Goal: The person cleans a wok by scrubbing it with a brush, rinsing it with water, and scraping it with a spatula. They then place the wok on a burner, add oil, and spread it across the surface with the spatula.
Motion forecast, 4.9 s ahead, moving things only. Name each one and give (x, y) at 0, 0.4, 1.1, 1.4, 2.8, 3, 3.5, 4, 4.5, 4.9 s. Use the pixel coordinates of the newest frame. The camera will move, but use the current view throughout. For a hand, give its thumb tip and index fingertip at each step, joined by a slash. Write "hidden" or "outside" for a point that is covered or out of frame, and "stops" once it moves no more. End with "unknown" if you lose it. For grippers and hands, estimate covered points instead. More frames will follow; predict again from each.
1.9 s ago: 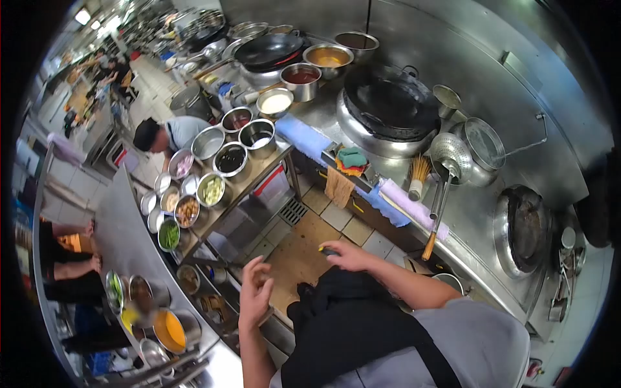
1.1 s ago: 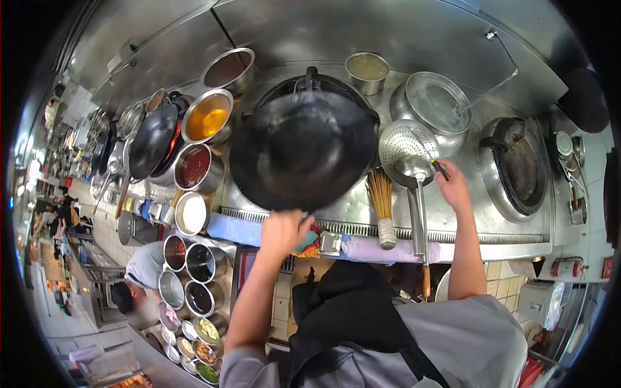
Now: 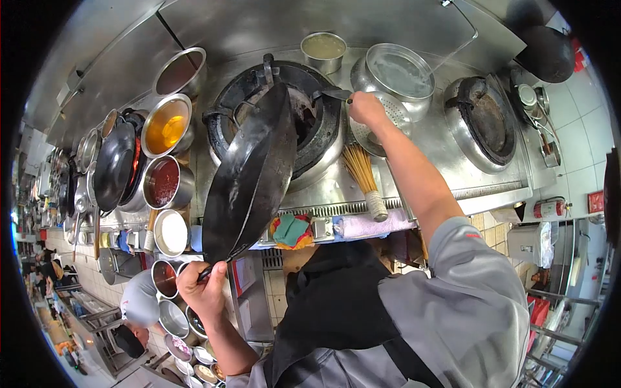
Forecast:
metal scraper with yellow and black handle: (343, 96) (353, 88) (347, 96) (348, 97) (351, 92) (351, 96) (353, 92) (351, 89) (336, 89) (347, 88)
left hand: (224, 260)/(210, 274) (227, 263)/(207, 277) (227, 275)/(210, 285) (225, 271)/(209, 282) (237, 281)/(216, 291) (240, 281)/(219, 289) (235, 280)/(216, 289) (230, 278)/(211, 286) (244, 276)/(221, 284) (246, 278)/(224, 284)
right hand: (356, 110)/(356, 106) (358, 108)/(358, 103) (359, 102)/(357, 99) (357, 106)/(355, 101) (362, 98)/(358, 96) (361, 98)/(357, 97) (366, 94)/(360, 92) (360, 92)/(356, 89) (352, 94)/(350, 93) (361, 92)/(358, 89)

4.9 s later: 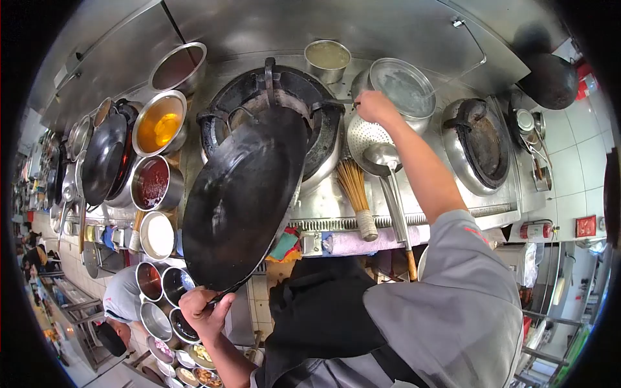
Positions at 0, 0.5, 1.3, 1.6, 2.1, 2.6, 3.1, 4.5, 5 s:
large black wok with loop handles: (245, 199) (250, 195) (253, 184) (251, 185) (251, 185) (256, 183) (258, 187) (257, 192) (256, 180)
metal scraper with yellow and black handle: (349, 103) (342, 100) (320, 75) (313, 71) (296, 63) (293, 65) (305, 67) (297, 67) (296, 56)
left hand: (237, 297)/(214, 301) (236, 297)/(213, 303) (241, 287)/(217, 300) (237, 286)/(218, 302) (233, 286)/(220, 299) (242, 280)/(225, 299) (253, 286)/(235, 301) (262, 290)/(247, 300) (267, 272)/(253, 287)
right hand: (364, 109)/(360, 105) (353, 104)/(347, 101) (334, 78)/(326, 75) (326, 75)/(318, 73) (306, 63)/(299, 63) (305, 64)/(300, 63) (317, 69)/(316, 67) (307, 71)/(305, 69) (309, 60)/(307, 59)

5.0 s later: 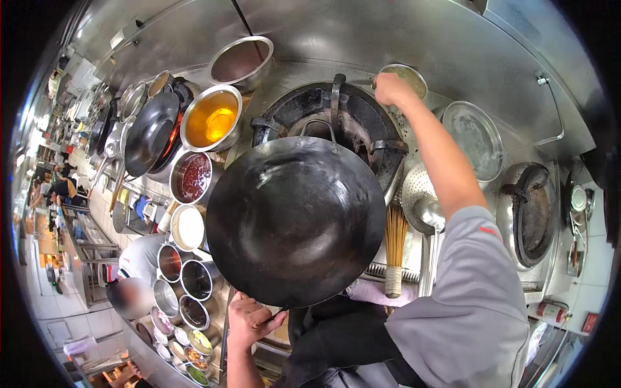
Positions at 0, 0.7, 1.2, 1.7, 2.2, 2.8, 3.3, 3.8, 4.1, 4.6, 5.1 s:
large black wok with loop handles: (296, 221) (287, 191) (277, 190) (280, 188) (281, 182) (283, 181) (285, 181) (292, 179) (297, 178) (303, 177) (302, 176)
metal scraper with yellow and black handle: (369, 83) (331, 90) (330, 87) (333, 80) (340, 75) (339, 81) (351, 76) (351, 69) (349, 66) (348, 66) (351, 56)
left hand: (281, 312)/(263, 322) (309, 275)/(296, 273) (299, 271)/(290, 267) (301, 272)/(289, 269) (299, 274)/(286, 272) unknown
right hand: (382, 92)/(381, 89) (344, 105)/(346, 102) (344, 94)/(348, 91) (347, 89)/(349, 85) (354, 83)/(355, 80) (350, 76)/(353, 74) (365, 73)/(367, 76) (363, 66)/(364, 66) (353, 63)/(359, 67) (357, 58)/(359, 60) (357, 53)/(361, 54)

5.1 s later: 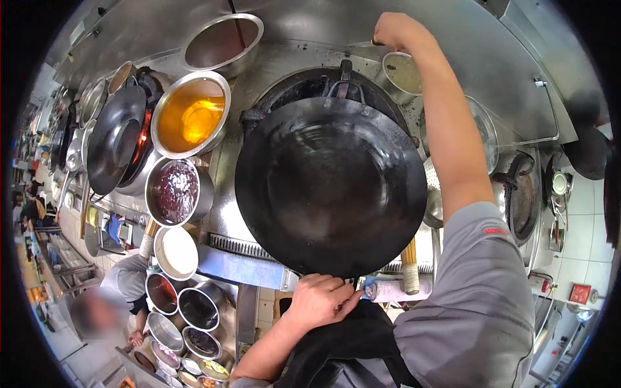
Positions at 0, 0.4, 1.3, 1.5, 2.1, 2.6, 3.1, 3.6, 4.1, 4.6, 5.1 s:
large black wok with loop handles: (330, 187) (332, 181) (346, 177) (346, 176) (347, 179) (347, 177) (347, 178) (352, 193) (325, 220) (326, 214) (320, 211)
metal scraper with yellow and black handle: (371, 43) (418, 30) (367, 53) (373, 38) (356, 64) (370, 47) (441, 24) (450, 110) (376, 93) (375, 85) (373, 74)
left hand: (357, 291)/(342, 298) (357, 288)/(340, 291) (353, 283)/(336, 291) (351, 281)/(332, 290) (349, 284)/(331, 292) (351, 284)/(332, 291) (345, 286)/(329, 289) (345, 302)/(330, 310) (311, 341)/(294, 352) (311, 332)/(292, 342) (304, 335)/(286, 345)
right hand: (380, 40)/(381, 41) (428, 48)/(422, 35) (382, 40)/(371, 36) (390, 30)/(380, 24) (366, 48)/(362, 45) (390, 42)/(383, 38) (454, 31)/(452, 30) (458, 132)/(453, 115) (384, 113)/(384, 102) (380, 104)/(379, 100) (379, 84)/(376, 87)

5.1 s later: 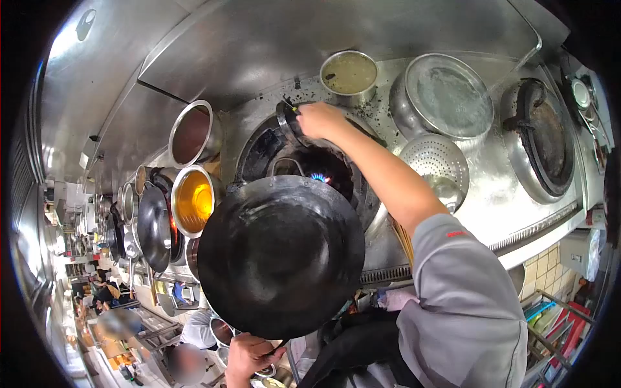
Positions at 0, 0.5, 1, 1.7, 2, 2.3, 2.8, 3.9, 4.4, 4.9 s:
large black wok with loop handles: (281, 256) (285, 253) (289, 245) (266, 243) (275, 236) (265, 244) (273, 237) (260, 247) (296, 262) (306, 281)
metal scraper with yellow and black handle: (294, 110) (298, 78) (238, 99) hidden hidden hidden (245, 141) (309, 153) (446, 275) (433, 278)
left hand: (282, 351)/(264, 356) (293, 344)/(275, 350) (329, 320)/(314, 326) (309, 326)/(309, 319) (315, 323)/(315, 317) (303, 325)/(302, 319) (306, 324)/(309, 318) (306, 323)/(300, 316) (320, 312)/(305, 316) (324, 322)/(307, 328)
right hand: (302, 117)/(307, 117) (310, 89)/(314, 89) (247, 89)/(243, 88) (228, 127)/(230, 123) (242, 140)/(245, 135) (231, 132)/(235, 126) (238, 134)/(243, 129) (334, 172)/(351, 193) (454, 303)/(462, 275) (455, 296)/(455, 279)

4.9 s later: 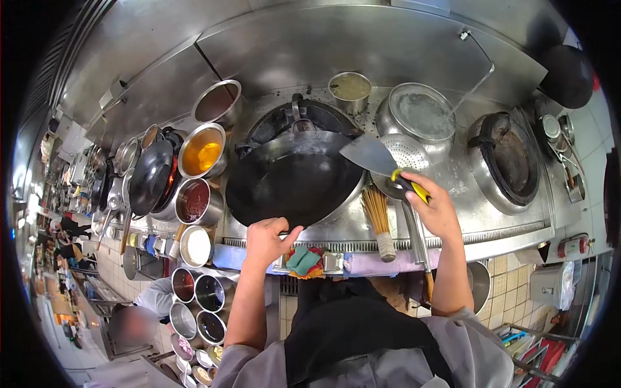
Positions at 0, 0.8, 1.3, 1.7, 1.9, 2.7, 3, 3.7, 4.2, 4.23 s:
large black wok with loop handles: (295, 180) (285, 160) (284, 162) (283, 161) (284, 160) (285, 157) (286, 156) (279, 161) (284, 158) (284, 158)
metal scraper with yellow and black handle: (390, 172) (248, 157) (252, 147) (260, 143) (247, 146) (234, 152) (229, 153) (233, 146) (225, 153) (224, 153)
left hand: (299, 229)/(283, 233) (322, 214)/(313, 217) (320, 216)/(313, 217) (318, 215)/(314, 215) (319, 217)/(314, 217) (309, 231)/(309, 213) (311, 226)/(314, 211) (305, 235)/(308, 216) (311, 229)/(316, 222) (310, 228)/(315, 221)
right hand: (409, 191)/(407, 176) (267, 166)/(258, 149) (258, 148)/(259, 143) (265, 144)/(266, 141) (252, 147)/(254, 143) (243, 159)/(245, 159) (238, 156)/(241, 155) (240, 143)/(242, 141) (230, 149)/(233, 148) (229, 148)/(233, 147)

